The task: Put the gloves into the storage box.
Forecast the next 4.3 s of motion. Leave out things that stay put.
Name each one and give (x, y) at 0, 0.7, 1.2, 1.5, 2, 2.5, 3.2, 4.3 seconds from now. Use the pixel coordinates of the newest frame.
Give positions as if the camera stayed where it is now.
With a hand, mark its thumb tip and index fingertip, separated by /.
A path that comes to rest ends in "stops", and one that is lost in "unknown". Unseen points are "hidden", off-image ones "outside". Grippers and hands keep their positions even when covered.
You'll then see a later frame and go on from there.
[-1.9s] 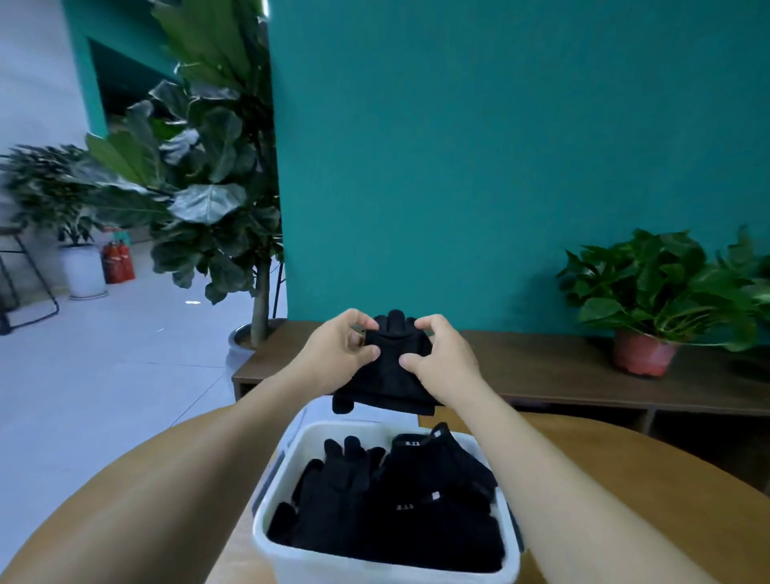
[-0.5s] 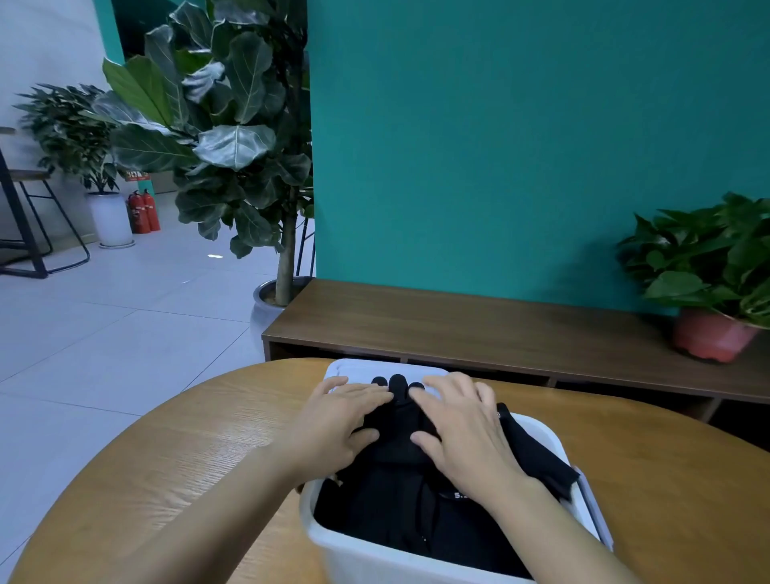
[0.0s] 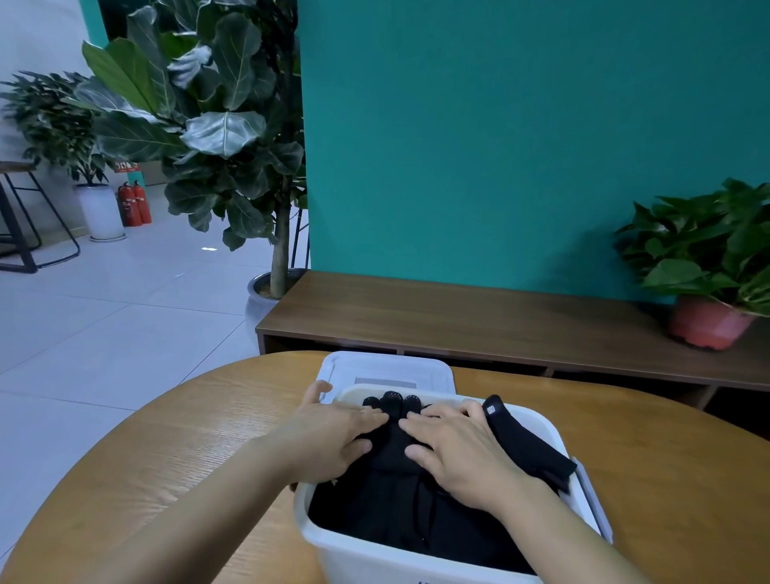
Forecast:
black gloves: (387, 443) (387, 450) (389, 453) (396, 459) (527, 427) stops
left hand: (368, 433)/(390, 407) (378, 438)/(383, 427) (356, 444)/(393, 423) (373, 453)/(407, 421) (451, 456)/(473, 422) (452, 462)/(478, 437) (466, 533)/(441, 430) (617, 543)/(576, 432)
right hand: (404, 434)/(399, 428) (411, 433)/(392, 422) (413, 456)/(410, 461) (441, 455)/(422, 437) (493, 460)/(489, 446) (491, 475)/(500, 451) (446, 529)/(475, 427) (592, 513)/(581, 432)

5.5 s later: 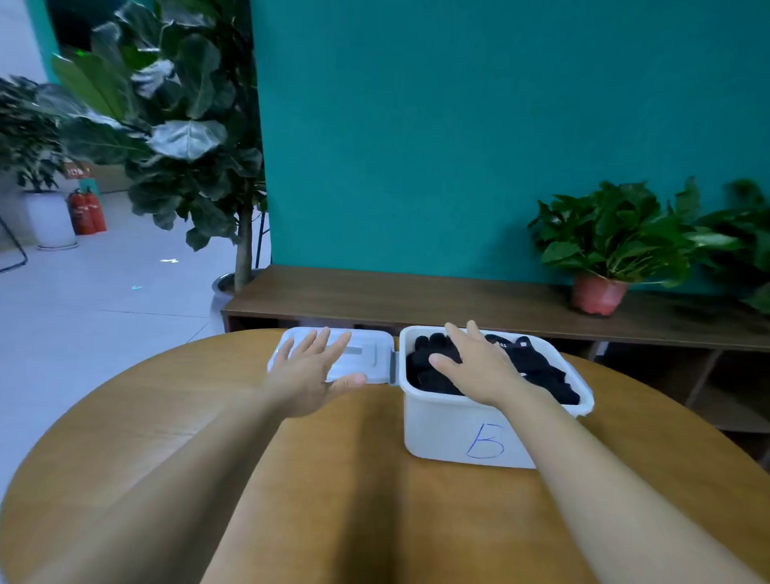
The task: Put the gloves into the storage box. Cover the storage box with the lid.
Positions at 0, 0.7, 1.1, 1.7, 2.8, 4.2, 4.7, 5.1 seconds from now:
white plastic lid with grey handle: (342, 354) (342, 354) (342, 354) (321, 358) (294, 354) (486, 326) (486, 341) (483, 346)
left hand: (368, 374)/(349, 329) (276, 368)/(272, 348) (298, 368)/(297, 363) (297, 381)/(277, 352) (273, 387)/(247, 342) (479, 370)/(428, 324) (483, 370)/(434, 354) (487, 375)/(429, 360)
right hand: (433, 353)/(445, 322) (311, 356)/(331, 339) (326, 374)/(343, 366) (331, 368)/(373, 353) (296, 370)/(341, 358) (493, 343)/(547, 340) (501, 348)/(540, 359) (502, 351)/(543, 355)

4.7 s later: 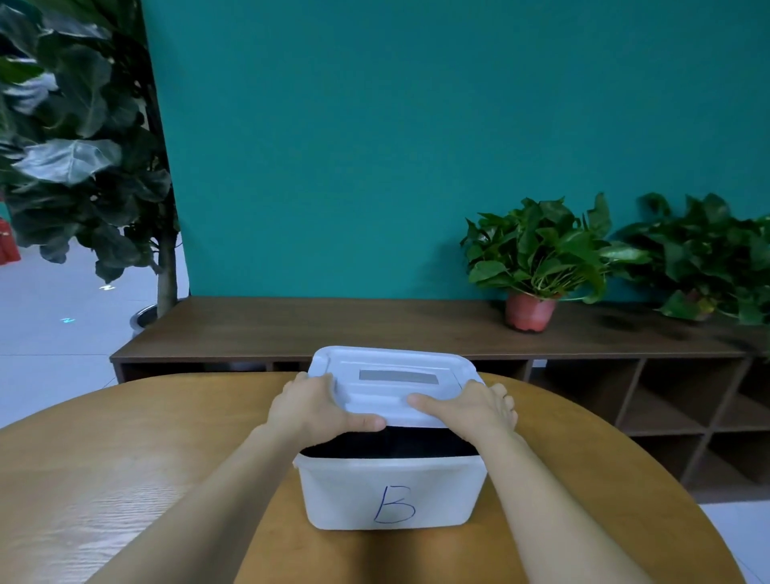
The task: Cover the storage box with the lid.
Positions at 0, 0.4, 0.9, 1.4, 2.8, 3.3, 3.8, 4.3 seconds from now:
white plastic lid with grey handle: (396, 383) (391, 390) (391, 389) (392, 415) (388, 413) (388, 413) (399, 413) (400, 413)
left hand: (385, 422)/(337, 403) (383, 432)/(331, 411) (386, 434)/(332, 409) (383, 474)/(321, 447) (443, 442)/(428, 389) (447, 443)/(431, 391) (387, 424)/(363, 374) (338, 424)/(309, 375)
right hand: (407, 393)/(456, 398) (408, 397)/(458, 394) (411, 399)/(458, 395) (418, 436)/(462, 433) (430, 413)/(456, 379) (442, 414)/(472, 383) (417, 402)/(435, 375) (352, 416)/(361, 384)

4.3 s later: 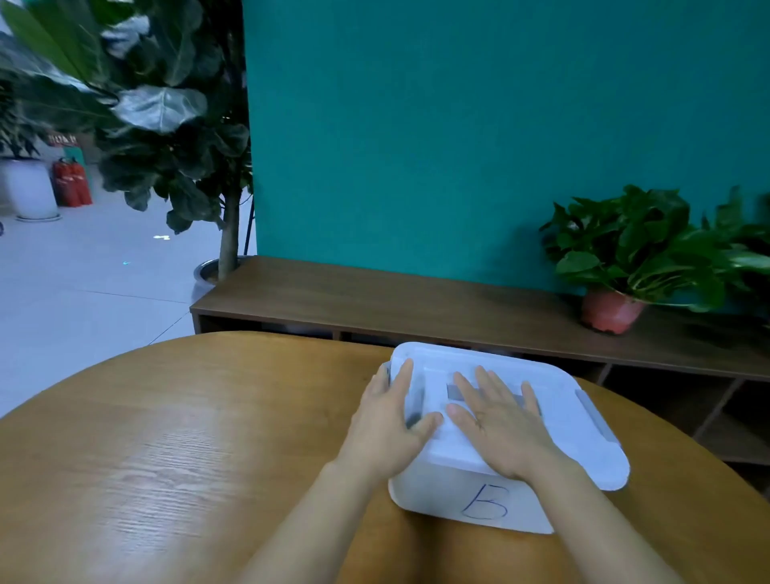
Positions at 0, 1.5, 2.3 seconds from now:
white plastic lid with grey handle: (499, 407) (497, 409) (413, 321)
white storage box marked B: (487, 476) (490, 478) (408, 370)
left hand: (439, 409)/(405, 354) (475, 472)/(422, 368) (392, 353)/(365, 297)
right hand: (451, 403)/(455, 369) (541, 442)/(575, 390) (443, 339)/(479, 309)

